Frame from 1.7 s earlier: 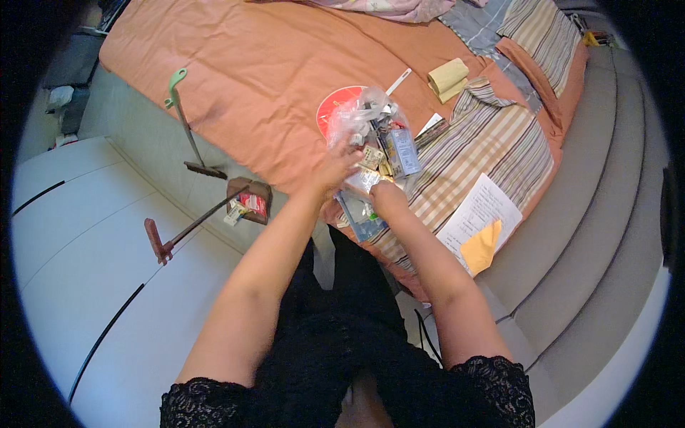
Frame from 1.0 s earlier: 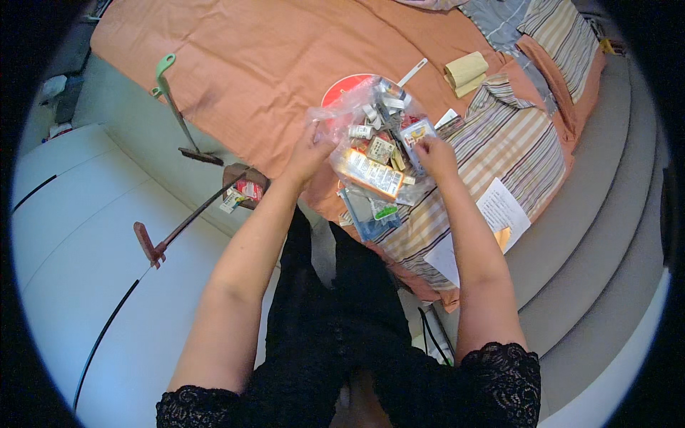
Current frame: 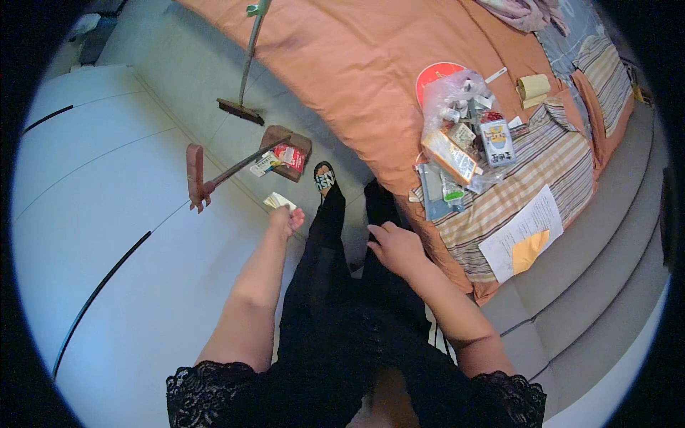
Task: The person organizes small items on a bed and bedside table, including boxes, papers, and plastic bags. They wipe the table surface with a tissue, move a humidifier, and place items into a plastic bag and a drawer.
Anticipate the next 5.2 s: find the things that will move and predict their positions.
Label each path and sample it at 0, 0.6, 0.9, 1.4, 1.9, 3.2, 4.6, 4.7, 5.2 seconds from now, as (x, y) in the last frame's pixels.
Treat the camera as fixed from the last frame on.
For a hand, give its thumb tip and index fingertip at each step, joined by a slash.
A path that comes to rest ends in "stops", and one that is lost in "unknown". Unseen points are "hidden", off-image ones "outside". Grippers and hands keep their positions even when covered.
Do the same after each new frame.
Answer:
silver pill blister pack: (481, 182) (481, 182) (475, 183) (467, 184) (473, 184) (359, 172) hidden hidden (293, 168)
red butterfly hair clip: (492, 116) (492, 116) (492, 116) hidden hidden hidden (490, 121) (491, 113) (482, 104)
left hand: (288, 203)/(293, 205) (303, 194)/(304, 198) (400, 190)/(400, 177) (419, 153)/(409, 139) (436, 167)/(430, 156) (348, 191)/(348, 195) (458, 72)/(459, 61) (455, 64)/(453, 49) (453, 103)/(445, 72)
right hand: (373, 244)/(373, 228) (408, 214)/(412, 199) (474, 181)/(478, 175) (467, 191)/(475, 189) (474, 189)/(485, 185) (459, 197)/(475, 188) (489, 122)/(487, 115) (495, 118)/(495, 110) (483, 112)/(485, 106)

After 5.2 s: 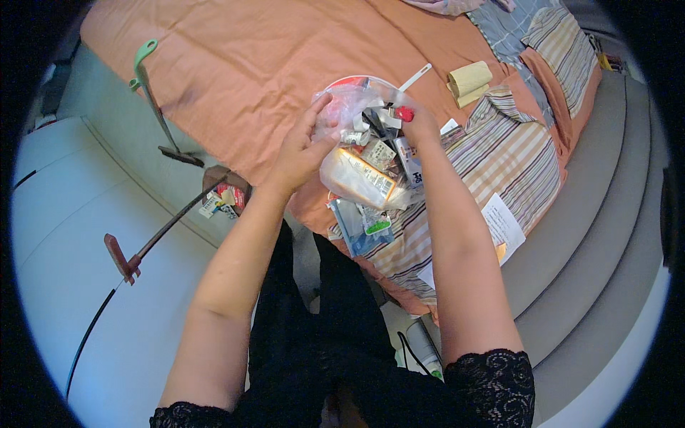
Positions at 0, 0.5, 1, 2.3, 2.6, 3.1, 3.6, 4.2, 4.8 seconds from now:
clear plastic bag of medicines: (366, 144) (369, 144) (369, 144) (384, 144) (369, 142) (362, 144) (341, 152) (339, 156) (329, 122)
red butterfly hair clip: (404, 113) (374, 176) (343, 248) (387, 156) (362, 163) (383, 182) (406, 204) hidden hidden
left hand: (336, 134)/(326, 97) (346, 176)/(331, 152) (334, 196)/(341, 180) (346, 140)/(352, 138) (330, 111)/(326, 103) (318, 123)/(302, 105) (258, 111)/(251, 100) (320, 128)/(303, 103) (285, 81)/(276, 72)
right hand: (406, 122)/(409, 114) (375, 186)/(378, 169) (342, 250)/(341, 232) (370, 166)/(373, 154) (364, 163)/(359, 155) (356, 190)/(355, 184) (410, 213)/(404, 201) (416, 122)/(413, 133) (372, 85)/(368, 75)

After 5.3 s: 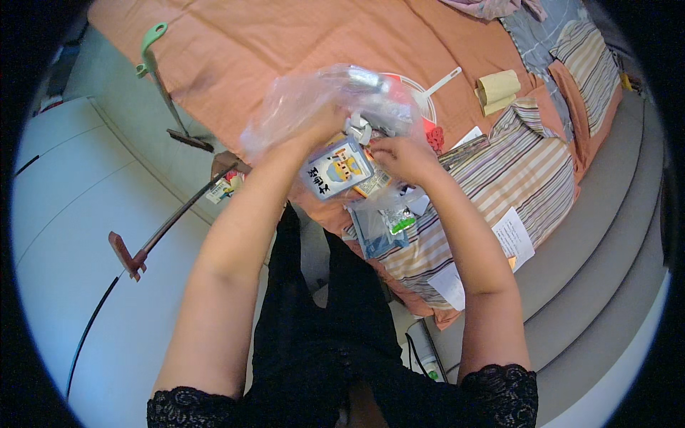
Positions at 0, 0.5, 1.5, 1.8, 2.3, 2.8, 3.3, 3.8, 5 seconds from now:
clear plastic bag of medicines: (334, 128) (363, 128) (348, 135) (353, 128) (357, 128) (353, 147) stops
small beige medicine box: (395, 156) (395, 156) hidden hidden (393, 156) (357, 225) (292, 321) (250, 348) (218, 399)
dark pill bottle with white cap: (367, 80) (374, 85) (298, 119) (337, 76) (322, 104) stops
left hand: (363, 107)/(359, 91) (373, 83)/(382, 72) (314, 116)/(315, 105) (349, 84)/(340, 76) (358, 143)/(351, 121) (330, 238)/(363, 206) (239, 327)/(285, 308) (197, 333)/(234, 338) (169, 411)/(173, 404)
right hand: (381, 150)/(379, 144) (391, 72)/(382, 68) (357, 87)/(368, 79) (375, 76)/(375, 66) (393, 163)/(403, 129) (348, 272)/(385, 215) (285, 376)/(307, 377) (242, 402)/(247, 425) outside

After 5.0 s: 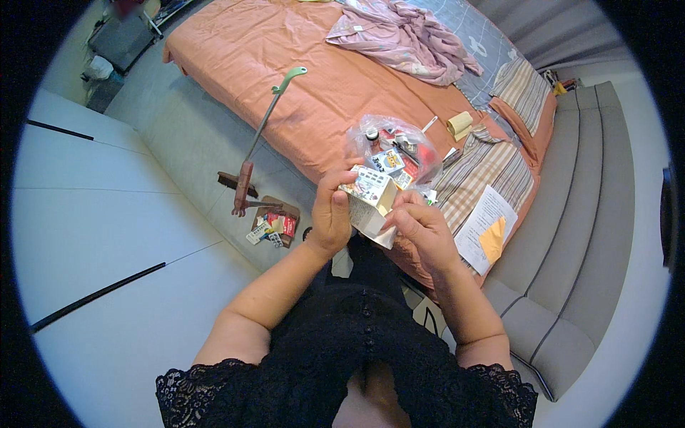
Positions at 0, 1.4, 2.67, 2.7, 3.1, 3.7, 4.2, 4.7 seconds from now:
small beige medicine box: (371, 197) (399, 210) (393, 202) (393, 202) (388, 198) (398, 200) (396, 201) (424, 162)
left hand: (339, 192)/(353, 175) (394, 227)/(382, 190) (389, 222)/(374, 169) (389, 222)/(374, 167) (385, 223)/(375, 168) (392, 227)/(390, 174) (392, 227)/(386, 190) (385, 205)/(373, 178)
right hand: (397, 215)/(385, 222) (413, 198)/(417, 193) (410, 188)/(405, 182) (411, 188)/(407, 181) (396, 200)/(396, 184) (400, 201)/(400, 188) (391, 218)/(393, 199) (411, 178)/(424, 164)

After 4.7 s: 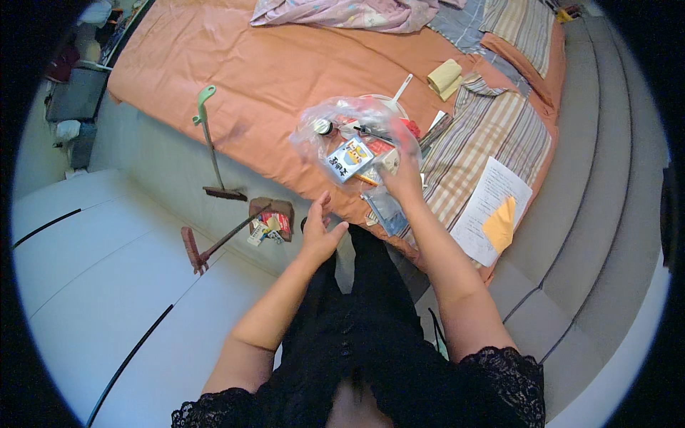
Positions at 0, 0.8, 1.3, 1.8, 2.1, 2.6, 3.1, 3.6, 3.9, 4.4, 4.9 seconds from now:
clear plastic bag of medicines: (355, 139) (355, 131) (356, 135) (315, 109) (318, 118) (329, 122) stops
red butterfly hair clip: (412, 127) (412, 127) (412, 127) (412, 127) (412, 124) (401, 169) (385, 227) (351, 215) (351, 216) (355, 215) hidden
small beige medicine box: (387, 162) (383, 125) (380, 117) stops
blue zip pouch with white logo: (385, 210) (385, 210) (385, 210) (385, 210) (385, 210) (385, 210) (385, 210) (394, 200) (383, 198) (394, 216) (366, 225)
left hand: (346, 226)/(327, 194) (339, 112)/(334, 92) (321, 129)/(319, 118) (264, 68)/(260, 59) (283, 112)/(272, 98) (362, 207)/(355, 189) (382, 201)/(394, 207) (335, 205)/(340, 216) (335, 205)/(343, 215) (336, 201)/(350, 211) (368, 233)/(369, 221)
right hand: (381, 174)/(396, 151) (389, 137)/(393, 120) (400, 147)/(415, 132) (348, 92)/(346, 95) (399, 132)/(400, 133) (409, 135)/(411, 134) (388, 233)/(385, 227) (394, 214)/(399, 206) (385, 214)/(397, 206) (398, 229)/(397, 222) (389, 228)/(384, 227)

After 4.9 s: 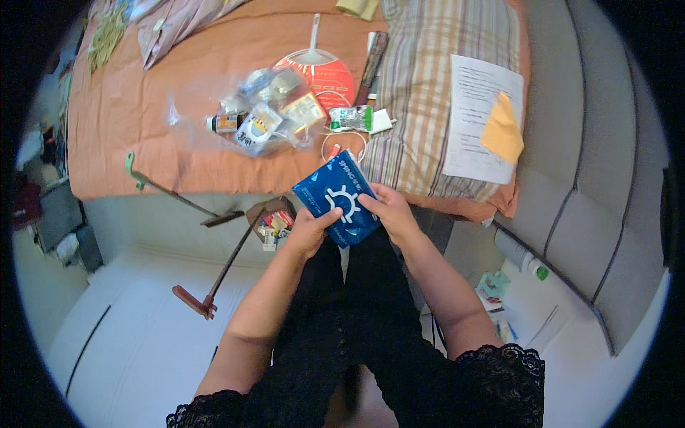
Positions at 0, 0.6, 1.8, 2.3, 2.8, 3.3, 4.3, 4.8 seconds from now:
red butterfly hair clip: hidden hidden hidden hidden hidden (434, 259) (411, 251) (413, 249)
blue zip pouch with white logo: (340, 199) (447, 263) (402, 258) (405, 257) (419, 241) hidden hidden hidden
left hand: (341, 210)/(340, 195) (445, 254)/(446, 244) (407, 251)/(405, 244) (409, 247)/(406, 243) (422, 233)/(418, 229) (414, 242)/(413, 241) (386, 242)/(386, 237) (388, 242)/(389, 237)
right hand: (365, 193)/(361, 192) (468, 275)/(463, 273) (368, 251)/(377, 246) (353, 252)/(360, 248) (355, 253)/(359, 250) (378, 253)/(384, 251) (402, 246)/(415, 243) (363, 236)/(374, 234)

